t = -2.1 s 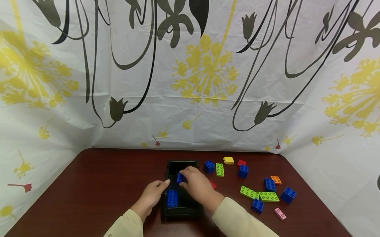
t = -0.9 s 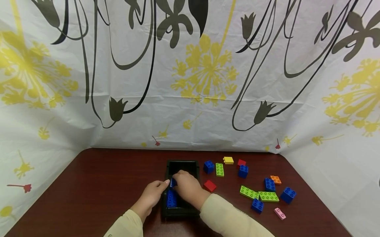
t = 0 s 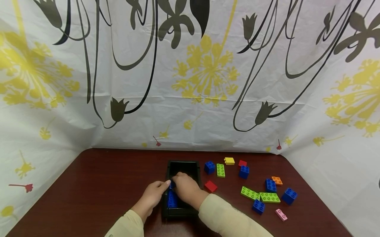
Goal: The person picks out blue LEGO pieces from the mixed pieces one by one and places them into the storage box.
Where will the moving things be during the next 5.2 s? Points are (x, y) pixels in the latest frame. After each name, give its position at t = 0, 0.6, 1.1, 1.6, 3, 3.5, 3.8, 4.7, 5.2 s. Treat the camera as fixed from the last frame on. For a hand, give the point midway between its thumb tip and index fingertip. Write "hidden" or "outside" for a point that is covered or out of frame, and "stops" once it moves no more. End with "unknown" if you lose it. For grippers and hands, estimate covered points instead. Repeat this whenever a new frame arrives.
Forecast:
right hand: (176, 185) (176, 187) (176, 187) (176, 188) (191, 168) (201, 162) (207, 162) (211, 166) (211, 166)

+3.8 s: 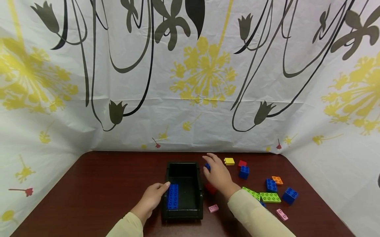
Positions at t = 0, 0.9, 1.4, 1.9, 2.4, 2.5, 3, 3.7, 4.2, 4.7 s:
blue square LEGO brick: (208, 168) (208, 168) (208, 168) (208, 168) (208, 169) (208, 169) (210, 169) (211, 169) (209, 166) (201, 164)
right hand: (206, 162) (211, 167) (211, 167) (211, 168) (211, 169) (212, 169) (212, 170) (213, 169) (211, 166) (203, 163)

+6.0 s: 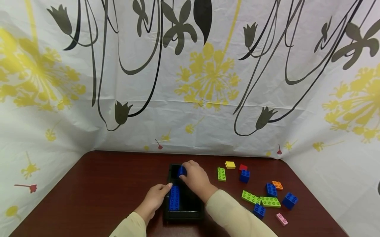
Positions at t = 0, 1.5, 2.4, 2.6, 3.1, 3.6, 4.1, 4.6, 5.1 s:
blue square LEGO brick: (182, 172) (175, 177) stops
right hand: (184, 172) (179, 179) (178, 180) (178, 179) (177, 180) (180, 175) (191, 174) (211, 181) (231, 191)

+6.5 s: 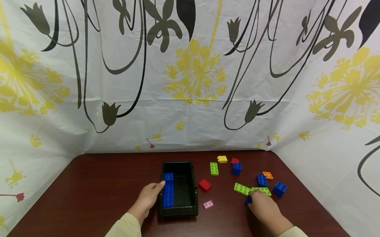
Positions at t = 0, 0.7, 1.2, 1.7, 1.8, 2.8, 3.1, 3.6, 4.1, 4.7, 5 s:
blue square LEGO brick: (249, 200) (249, 201) (243, 196) (227, 187) (222, 185) (183, 194) (178, 195) (176, 198) (175, 200) stops
right hand: (252, 202) (252, 203) (245, 197) (229, 188) (223, 187) (185, 195) (180, 196) (179, 199) (179, 202) stops

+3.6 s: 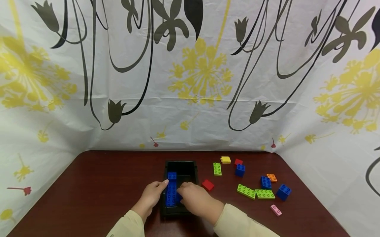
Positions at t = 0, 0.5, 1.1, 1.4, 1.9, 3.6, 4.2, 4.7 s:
right hand: (182, 198) (182, 201) (182, 203) (181, 204) (181, 203) (237, 175) (265, 178) (278, 184)

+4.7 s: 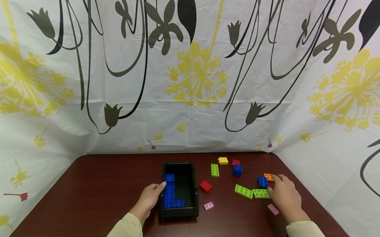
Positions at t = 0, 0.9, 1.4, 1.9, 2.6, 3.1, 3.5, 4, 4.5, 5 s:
blue square LEGO brick: hidden (278, 190) (278, 190) (278, 190) (271, 181) (252, 173) (228, 173) (200, 178) (185, 185) (180, 187)
right hand: (275, 183) (285, 193) (286, 192) (284, 190) (275, 181) (255, 174) (231, 175) (204, 180) (190, 186) (183, 188)

